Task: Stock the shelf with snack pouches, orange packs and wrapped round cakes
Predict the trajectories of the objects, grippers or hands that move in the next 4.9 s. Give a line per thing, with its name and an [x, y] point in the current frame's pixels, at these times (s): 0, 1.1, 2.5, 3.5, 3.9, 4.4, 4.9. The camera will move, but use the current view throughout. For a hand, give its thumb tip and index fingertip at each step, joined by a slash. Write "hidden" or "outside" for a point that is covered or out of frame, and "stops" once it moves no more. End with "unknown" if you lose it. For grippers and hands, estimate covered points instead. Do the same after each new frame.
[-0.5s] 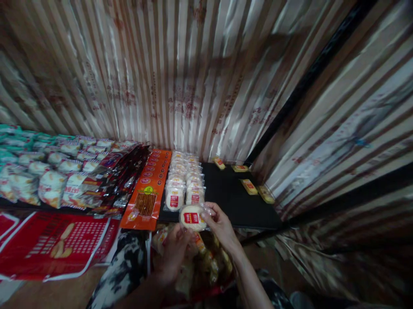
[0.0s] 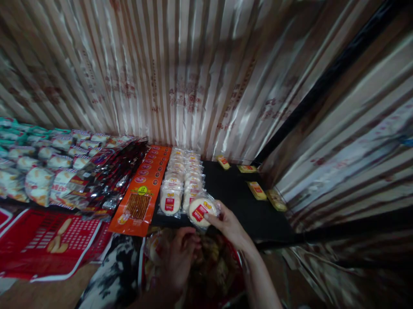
wrapped round cake with red label: [201, 212] [196, 208] [194, 203] stops
wrapped round cake with red label: hidden hidden hidden hidden [192, 241] [188, 230] [195, 220]
left hand: [196, 235]/[196, 233] [188, 234]/[194, 218] [188, 240]/[196, 225] [172, 257]/[183, 251] [177, 244]/[176, 233] [184, 235]/[181, 235] [189, 231]/[182, 224]
right hand: [205, 216]/[206, 208] [202, 211]/[203, 203] [202, 205]/[207, 197] unknown

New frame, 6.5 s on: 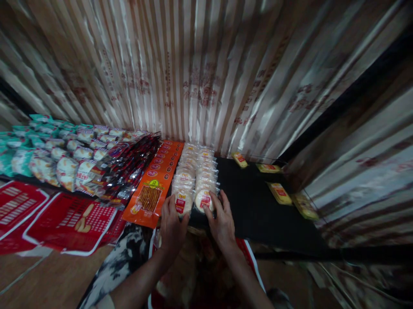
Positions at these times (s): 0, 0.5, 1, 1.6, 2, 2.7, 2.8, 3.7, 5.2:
wrapped round cake with red label: hidden hidden hidden hidden hidden [187, 249] [186, 245] [206, 213] [206, 204]
left hand: [183, 211]/[176, 195] [186, 209]/[178, 193] [187, 210]/[177, 193] [173, 238]/[179, 230] [167, 247]/[173, 232] [179, 242]/[177, 231] [180, 241]/[178, 233] [192, 232]/[201, 215] [177, 243]/[185, 236]
right hand: [208, 205]/[210, 193] [208, 206]/[209, 192] [208, 206]/[209, 192] [183, 242]/[181, 239] [185, 243]/[181, 241] [194, 235]/[194, 241] [198, 232]/[196, 237] [212, 211]/[212, 211] [188, 242]/[186, 241]

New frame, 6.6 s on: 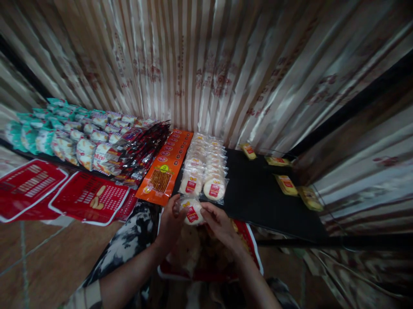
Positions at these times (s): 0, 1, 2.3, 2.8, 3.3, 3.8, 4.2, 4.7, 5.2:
wrapped round cake with red label: [192, 213] [214, 197] [213, 190] [213, 190] [213, 190] hidden hidden hidden hidden
wrapped round cake with red label: hidden hidden hidden hidden [204, 217] [216, 201] [216, 196] [217, 192] [216, 192]
left hand: [184, 207]/[179, 196] [207, 217]/[217, 201] [173, 242]/[178, 232] unknown
right hand: [201, 210]/[195, 210] [222, 196]/[223, 203] [193, 233]/[190, 229] [191, 242]/[185, 229] [210, 212]/[205, 211] [221, 206]/[224, 209] [221, 198]/[224, 204] [221, 194]/[224, 200] [221, 194]/[224, 193]

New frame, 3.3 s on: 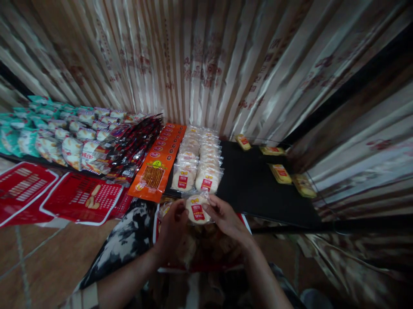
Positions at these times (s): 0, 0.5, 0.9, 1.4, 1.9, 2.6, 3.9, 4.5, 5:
wrapped round cake with red label: [198, 210] [210, 193] [210, 188] [210, 185] [210, 185] [209, 185] [209, 185] [211, 181] [209, 184]
wrapped round cake with red label: hidden hidden hidden hidden hidden hidden [183, 195] [185, 186] [186, 183]
left hand: [186, 211]/[185, 201] [198, 192]/[201, 185] [197, 195]/[201, 183] [194, 200]/[200, 185] [194, 201]/[200, 186] [180, 221]/[188, 214] [178, 203]/[178, 188] [185, 192]/[183, 177] [187, 188]/[184, 173]
right hand: [203, 205]/[199, 204] [215, 198]/[218, 201] [215, 190]/[218, 196] [215, 186]/[218, 192] [215, 186]/[218, 185] [195, 210]/[192, 211] [187, 200]/[192, 206] [201, 191]/[201, 184] [209, 184]/[220, 171]

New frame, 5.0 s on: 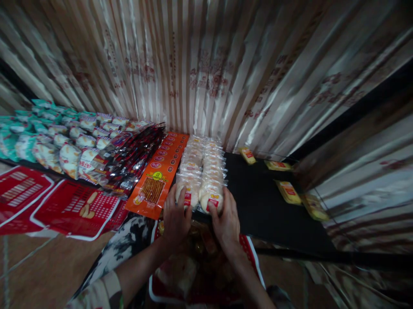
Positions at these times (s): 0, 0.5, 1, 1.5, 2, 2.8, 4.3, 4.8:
wrapped round cake with red label: hidden hidden hidden hidden [183, 235] [178, 237] [207, 213] [210, 209]
left hand: [189, 205]/[185, 188] [190, 205]/[185, 188] [177, 241]/[182, 229] [168, 264]/[174, 245] [169, 231]/[169, 220] [180, 245]/[175, 227] [209, 226]/[200, 204] [207, 219]/[207, 202]
right hand: [212, 202]/[224, 187] [212, 204]/[226, 189] [187, 245]/[182, 241] [188, 264]/[182, 245] [187, 238]/[192, 241] [191, 240]/[183, 228] [217, 213]/[220, 201] [217, 212]/[227, 197]

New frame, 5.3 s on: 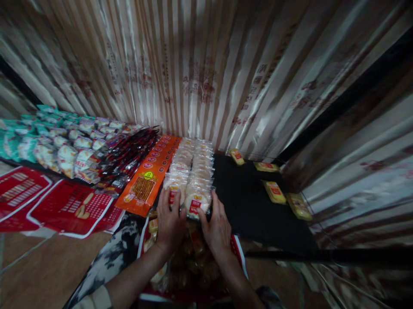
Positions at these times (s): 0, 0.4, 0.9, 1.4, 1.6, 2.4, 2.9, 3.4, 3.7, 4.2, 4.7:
wrapped round cake with red label: hidden hidden hidden hidden hidden hidden [167, 211] [166, 208] [170, 215] [163, 213] [170, 198]
left hand: [182, 207]/[180, 192] [177, 203]/[175, 188] [174, 209]/[173, 193] [157, 252]/[162, 232] [156, 263]/[158, 240] [156, 259]/[160, 235] [159, 222]/[152, 208] [162, 218]/[154, 215] [162, 231]/[158, 209] [172, 221]/[158, 198] [180, 205]/[161, 190]
right hand: [201, 208]/[213, 191] [200, 205]/[208, 190] [198, 206]/[210, 191] [173, 243]/[168, 236] [167, 263]/[161, 251] [162, 250]/[159, 243] [172, 214]/[169, 211] [173, 215]/[173, 210] [177, 219]/[177, 210] [186, 215]/[182, 205] [196, 209]/[193, 199]

